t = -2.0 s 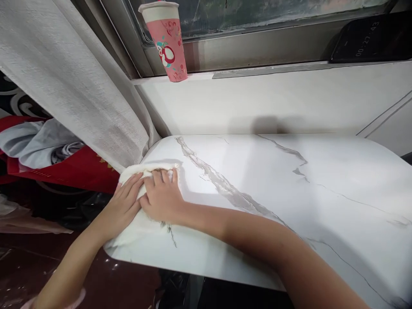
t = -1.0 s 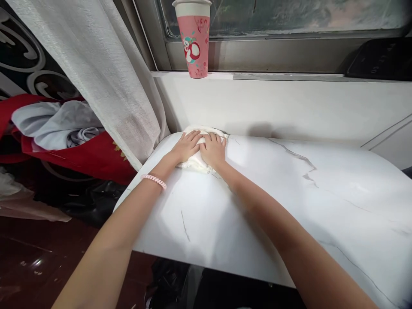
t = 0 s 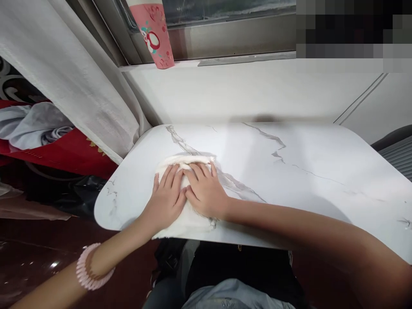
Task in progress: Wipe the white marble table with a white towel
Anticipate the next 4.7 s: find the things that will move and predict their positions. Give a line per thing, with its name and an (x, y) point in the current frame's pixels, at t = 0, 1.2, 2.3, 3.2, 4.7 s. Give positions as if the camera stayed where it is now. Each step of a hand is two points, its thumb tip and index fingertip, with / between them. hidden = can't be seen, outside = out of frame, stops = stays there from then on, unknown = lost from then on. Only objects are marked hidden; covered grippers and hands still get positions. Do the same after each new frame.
white towel: (185, 195) (219, 143) (248, 196) (263, 135) (298, 168)
left hand: (183, 187)/(186, 169) (217, 138)/(220, 130) (247, 189)/(243, 170) (264, 131)/(260, 123) (305, 163)/(293, 146)
right hand: (187, 186)/(182, 172) (222, 137)/(218, 132) (254, 188)/(243, 174) (268, 129)/(259, 124) (306, 162)/(294, 147)

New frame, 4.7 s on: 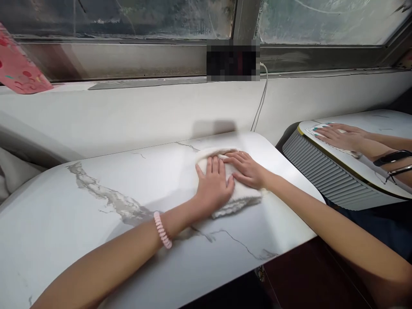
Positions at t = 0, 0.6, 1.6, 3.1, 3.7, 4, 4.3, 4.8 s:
white towel: (228, 181) (234, 151) (295, 206) (249, 144) (260, 156) (275, 175) (280, 192) (270, 204)
left hand: (231, 175)/(222, 160) (236, 147)/(228, 138) (304, 205)/(286, 181) (252, 139)/(246, 132) (265, 152)/(255, 142) (281, 170)/(269, 156) (286, 189)/(273, 170) (275, 201)/(263, 179)
right hand: (231, 174)/(221, 162) (236, 145)/(229, 144) (302, 198)/(284, 185) (254, 137)/(246, 133) (266, 150)/(255, 144) (281, 166)/(268, 159) (287, 183)/(273, 174) (275, 193)/(264, 184)

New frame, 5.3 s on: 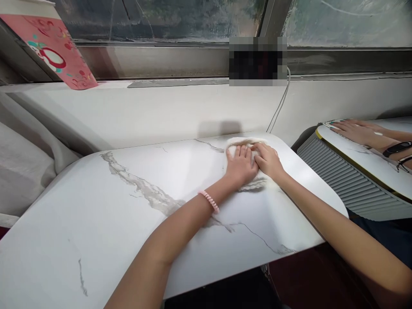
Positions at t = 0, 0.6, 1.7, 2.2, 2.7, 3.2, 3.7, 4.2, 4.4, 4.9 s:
white towel: (251, 162) (232, 150) (228, 231) (193, 203) (175, 159) (163, 173) (142, 230) (104, 237) (114, 206) (125, 170)
left hand: (256, 159)/(250, 148) (237, 146)/(231, 138) (232, 230)/(225, 199) (196, 200)/(193, 178) (175, 156)/(176, 146) (163, 172)/(163, 159) (141, 234)/(141, 207) (102, 239)/(106, 210) (112, 208)/(117, 187) (122, 168)/(128, 155)
right hand: (256, 156)/(250, 152) (238, 144)/(231, 140) (235, 220)/(223, 201) (198, 191)/(191, 183) (177, 151)/(173, 149) (166, 165)/(161, 163) (141, 225)/(139, 211) (94, 232)/(101, 215) (108, 200)/(111, 190) (123, 161)/(125, 157)

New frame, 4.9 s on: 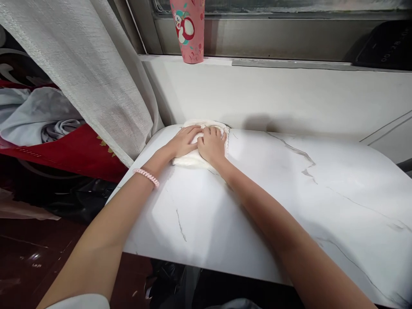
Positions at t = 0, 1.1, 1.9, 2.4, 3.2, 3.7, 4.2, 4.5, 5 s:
white towel: (200, 145) (153, 190) (168, 169) (181, 146) (195, 218) (216, 156) (236, 143) (242, 152) (253, 200)
left hand: (201, 143)/(204, 132) (152, 190)/(155, 168) (170, 168)/(172, 152) (182, 146)/(182, 135) (198, 216)/(195, 190) (218, 154)/(217, 142) (238, 140)/(236, 131) (244, 151)/(241, 140) (259, 200)/(251, 178)
right hand: (202, 137)/(202, 133) (154, 182)/(151, 172) (170, 161)/(167, 155) (183, 141)/(179, 138) (200, 212)/(191, 197) (220, 149)/(214, 143) (242, 135)/(233, 132) (247, 145)/(238, 142) (263, 194)/(248, 182)

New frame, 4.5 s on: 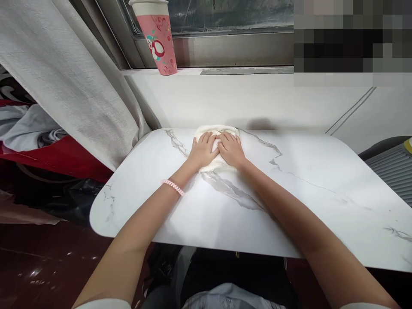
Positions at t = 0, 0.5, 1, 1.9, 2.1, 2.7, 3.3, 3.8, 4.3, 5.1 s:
white towel: (218, 149) (222, 187) (240, 204) (254, 142) (256, 143) (284, 181) (308, 190) (303, 153) (302, 146) (341, 196)
left hand: (219, 147)/(217, 138) (227, 187)/(223, 169) (247, 204)/(241, 180) (260, 137)/(257, 131) (262, 139)/(259, 132) (291, 178)/(281, 161) (321, 188)/(305, 166) (313, 149)/(303, 139) (315, 142)/(304, 133) (358, 195)/(340, 172)
right hand: (221, 142)/(214, 140) (228, 181)/(219, 173) (248, 198)/(236, 187) (261, 135)/(254, 132) (262, 136)/(254, 133) (291, 172)/(282, 166) (317, 181)/(308, 173) (309, 144)/(305, 142) (310, 138)/(304, 137) (357, 188)/(344, 180)

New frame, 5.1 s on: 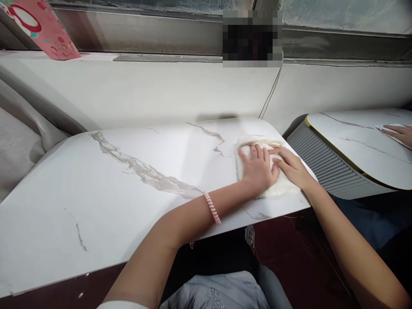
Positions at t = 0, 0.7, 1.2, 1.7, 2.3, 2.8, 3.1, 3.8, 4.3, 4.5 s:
white towel: (266, 167) (285, 167) (259, 135) (254, 128) (261, 139) (280, 167) (275, 180) (236, 161) (225, 133) (224, 133)
left hand: (275, 164)/(264, 149) (295, 164)/(284, 149) (264, 130)/(259, 124) (258, 121)/(253, 117) (267, 135)/(259, 126) (288, 164)/(277, 150) (284, 177)/(271, 160) (244, 156)/(237, 144) (230, 128)/(225, 121) (227, 126)/(223, 121)
right hand: (273, 159)/(266, 155) (291, 158)/(285, 156) (263, 128)/(259, 126) (257, 121)/(254, 118) (265, 132)/(261, 130) (284, 158)/(277, 155) (279, 170)/(273, 166) (242, 150)/(238, 148) (230, 126)/(225, 125) (227, 124)/(223, 124)

